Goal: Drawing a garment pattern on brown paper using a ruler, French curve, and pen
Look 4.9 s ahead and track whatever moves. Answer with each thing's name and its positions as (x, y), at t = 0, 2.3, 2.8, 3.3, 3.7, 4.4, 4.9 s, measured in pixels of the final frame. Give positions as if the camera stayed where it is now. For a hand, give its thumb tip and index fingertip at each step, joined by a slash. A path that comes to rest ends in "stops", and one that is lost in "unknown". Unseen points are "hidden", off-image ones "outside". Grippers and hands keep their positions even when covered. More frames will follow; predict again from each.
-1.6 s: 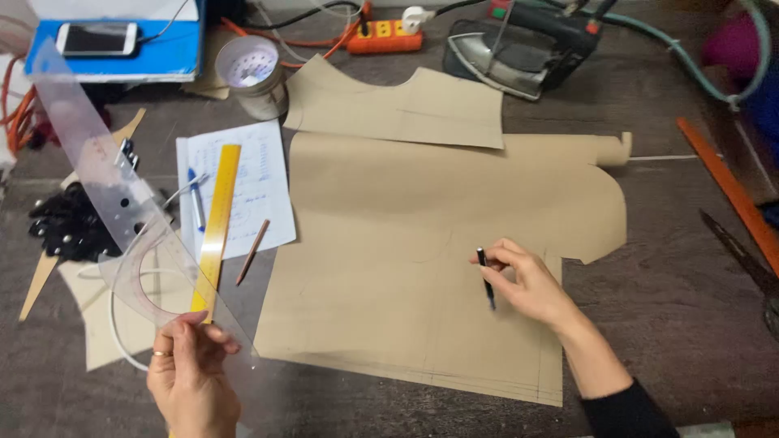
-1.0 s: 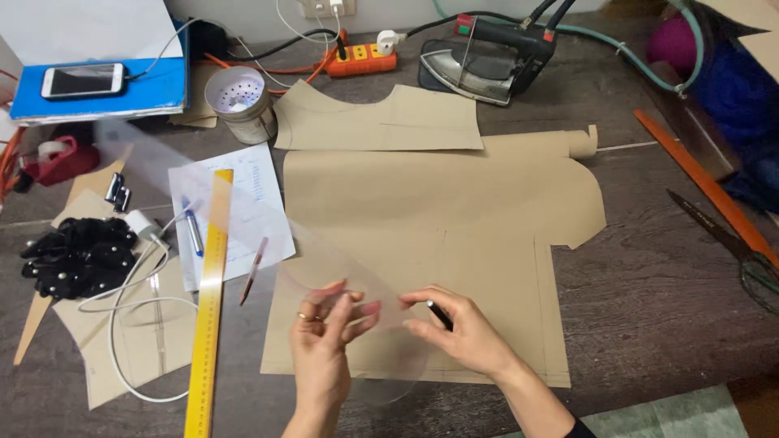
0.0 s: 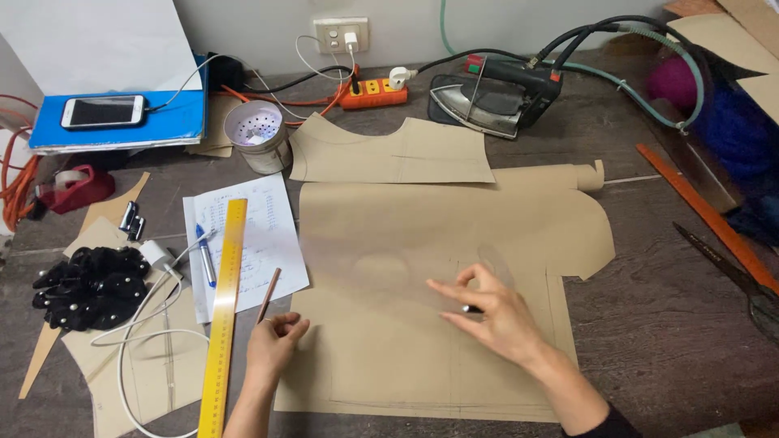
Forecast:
clear plastic French curve: (371, 280) (359, 304) (352, 306) (347, 313) stops
black pen: (472, 309) (460, 307) (444, 298) (454, 301) (518, 269) (448, 281) (445, 283)
partly unrolled brown paper roll: (436, 282) (436, 282) (436, 282) (436, 282) (436, 282) (446, 257) (445, 256)
right hand: (445, 319)/(430, 284) (431, 323)/(412, 288) (415, 314)/(399, 284) (423, 308)/(415, 287) (556, 253)/(497, 254) (430, 294)/(430, 274) (429, 291)/(428, 274)

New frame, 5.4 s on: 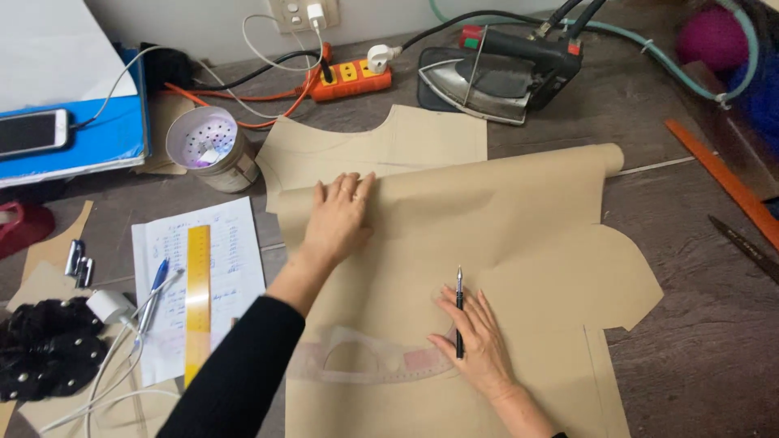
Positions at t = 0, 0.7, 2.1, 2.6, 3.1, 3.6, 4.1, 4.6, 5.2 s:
clear plastic French curve: (351, 360) (349, 356) (347, 349) (349, 346) (344, 333) (339, 338) stops
yellow straight ruler: (197, 335) (197, 335) (197, 335) (197, 335) (197, 335) (199, 384) (179, 417) outside outside
black pen: (459, 313) (487, 314) (501, 318) (499, 319) (498, 321) (498, 324) (494, 319) (493, 311) (498, 307)
partly unrolled brown paper roll: (453, 286) (460, 310) stops
left hand: (367, 233)/(371, 180) (336, 375)/(333, 345) (321, 372)/(328, 333) (344, 364)/(329, 329) (339, 346)/(324, 319) (216, 421)/(176, 412) outside unknown
right hand: (430, 336)/(439, 301) (480, 316)/(462, 301) (494, 318)/(473, 309) (490, 319)/(475, 308) (489, 319)/(474, 308) (487, 324)/(474, 308) (485, 321)/(471, 308) (491, 315)/(472, 308) (495, 311)/(478, 312)

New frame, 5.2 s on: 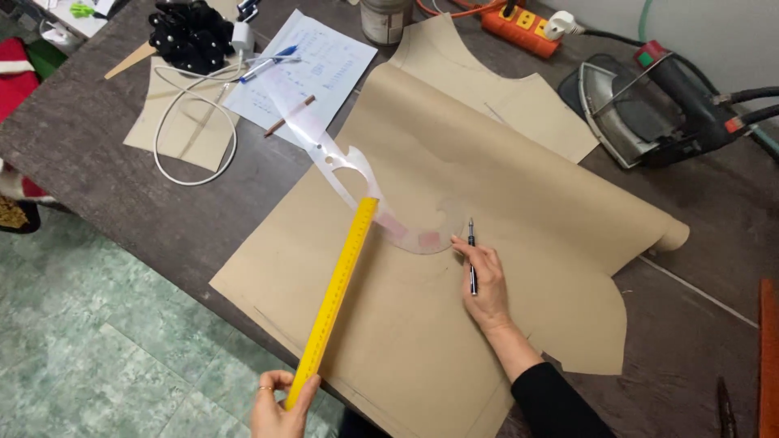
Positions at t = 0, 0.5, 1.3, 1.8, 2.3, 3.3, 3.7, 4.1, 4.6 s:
yellow straight ruler: (326, 316) (375, 298) (441, 304) (441, 304) (441, 304) (425, 281) (424, 286) (387, 302) (171, 260)
black pen: (472, 258) (483, 257) (485, 254) (484, 251) (481, 240) (470, 303) (465, 308) (432, 323) (504, 262)
partly unrolled brown paper roll: (438, 249) (438, 249) (438, 249) (438, 249) (452, 244) (443, 233) stops
left hand: (312, 377)/(294, 382) (388, 307)/(376, 311) (412, 348)/(413, 330) (267, 272)/(225, 249) (259, 232)/(241, 229) (309, 343)/(314, 330) (342, 346)/(348, 336) (391, 355)/(399, 347) (222, 347)/(229, 321)
right hand: (468, 260)/(455, 247) (472, 258)/(462, 243) (478, 258)/(465, 242) (477, 252)/(464, 237) (472, 239)/(460, 228) (455, 330)/(453, 295) (454, 335)/(449, 298) (417, 354)/(414, 312) (487, 263)/(477, 259)

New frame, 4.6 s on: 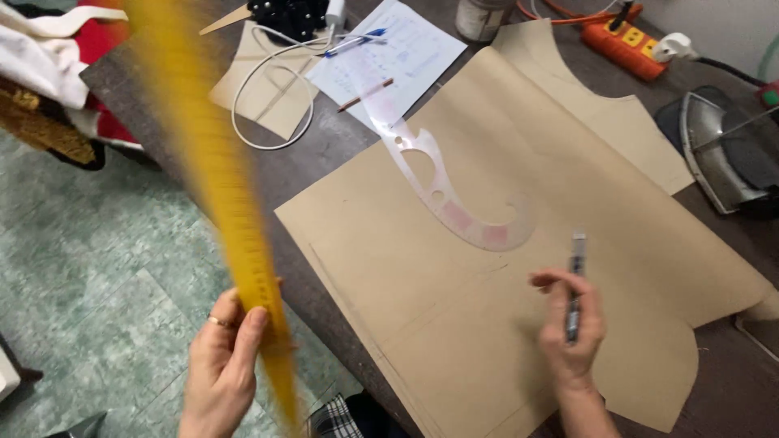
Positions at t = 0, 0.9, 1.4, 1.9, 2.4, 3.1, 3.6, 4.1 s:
yellow straight ruler: (234, 219) (401, 332) (387, 333) (399, 324) (401, 325) (362, 348) stops
black pen: (575, 288) (556, 287) (527, 293) (519, 292) (522, 291) stops
left hand: (265, 317)/(275, 292) (375, 352)/(379, 332) (367, 352)/(369, 332) (370, 347)/(374, 331) (372, 346)/(375, 328) (354, 359)/(353, 340) stops
right hand: (555, 286)/(544, 279) (533, 282)/(526, 272) (499, 297)/(499, 281) stops

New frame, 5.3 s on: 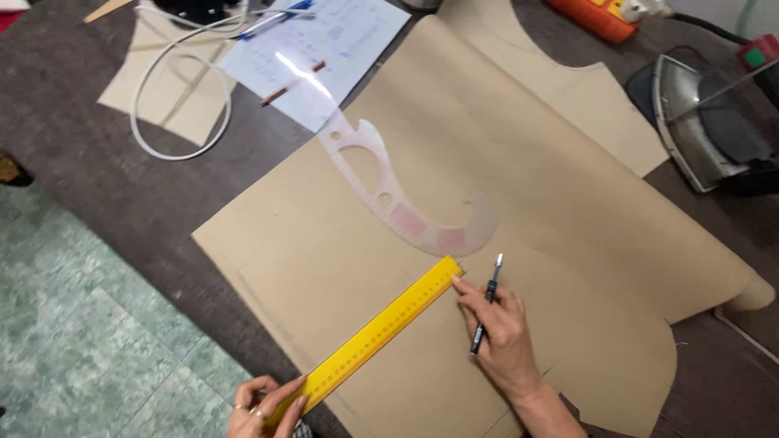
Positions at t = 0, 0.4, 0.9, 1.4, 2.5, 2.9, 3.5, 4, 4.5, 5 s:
yellow straight ruler: (333, 371) (339, 365) (338, 366) (333, 370) (312, 391) (311, 391) (333, 372) (432, 282) (439, 273) (439, 273)
black pen: (486, 305) (485, 304) (488, 304) (486, 304) (492, 303) (493, 302) (491, 304) (491, 308) (517, 287) (513, 292)
left hand: (300, 395)/(298, 379) (296, 396)/(291, 378) (301, 398)/(298, 378) (302, 398)/(303, 376) (305, 398)/(306, 378) (304, 398)/(305, 379) (330, 376)/(333, 368) (417, 310)/(445, 280) (418, 310)/(452, 273) (420, 309)/(450, 274)
right hand: (461, 306)/(457, 295) (461, 307)/(458, 297) (462, 306)/(458, 292) (460, 310)/(457, 295) (465, 308)/(462, 296) (466, 308)/(463, 296) (463, 307)/(462, 297) (470, 307)/(464, 287) (498, 282)/(490, 274) (494, 286)/(486, 277)

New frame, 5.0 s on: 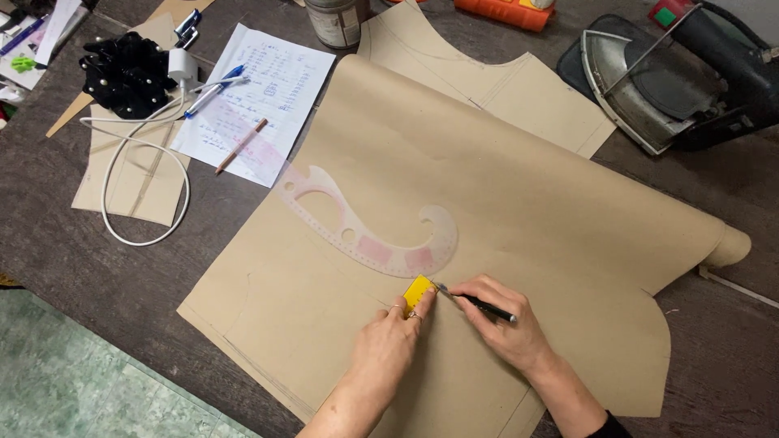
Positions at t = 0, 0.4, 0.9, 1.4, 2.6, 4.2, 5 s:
yellow straight ruler: (417, 293) (417, 293) (417, 294) (386, 344) (204, 294) hidden (389, 283)
black pen: (478, 303) (477, 304) (494, 310) (493, 349) (472, 352) (480, 365) (456, 381)
left hand: (406, 333)/(428, 291) (406, 333)/(429, 290) (405, 333)/(429, 289) (362, 382)/(360, 356) (190, 335)/(182, 308) unknown
right hand: (459, 301)/(450, 294) (458, 300)/(449, 296) (471, 304)/(464, 310) (479, 345)/(462, 326) (461, 347)/(448, 330) (467, 359)/(468, 337) (428, 381)/(441, 347)

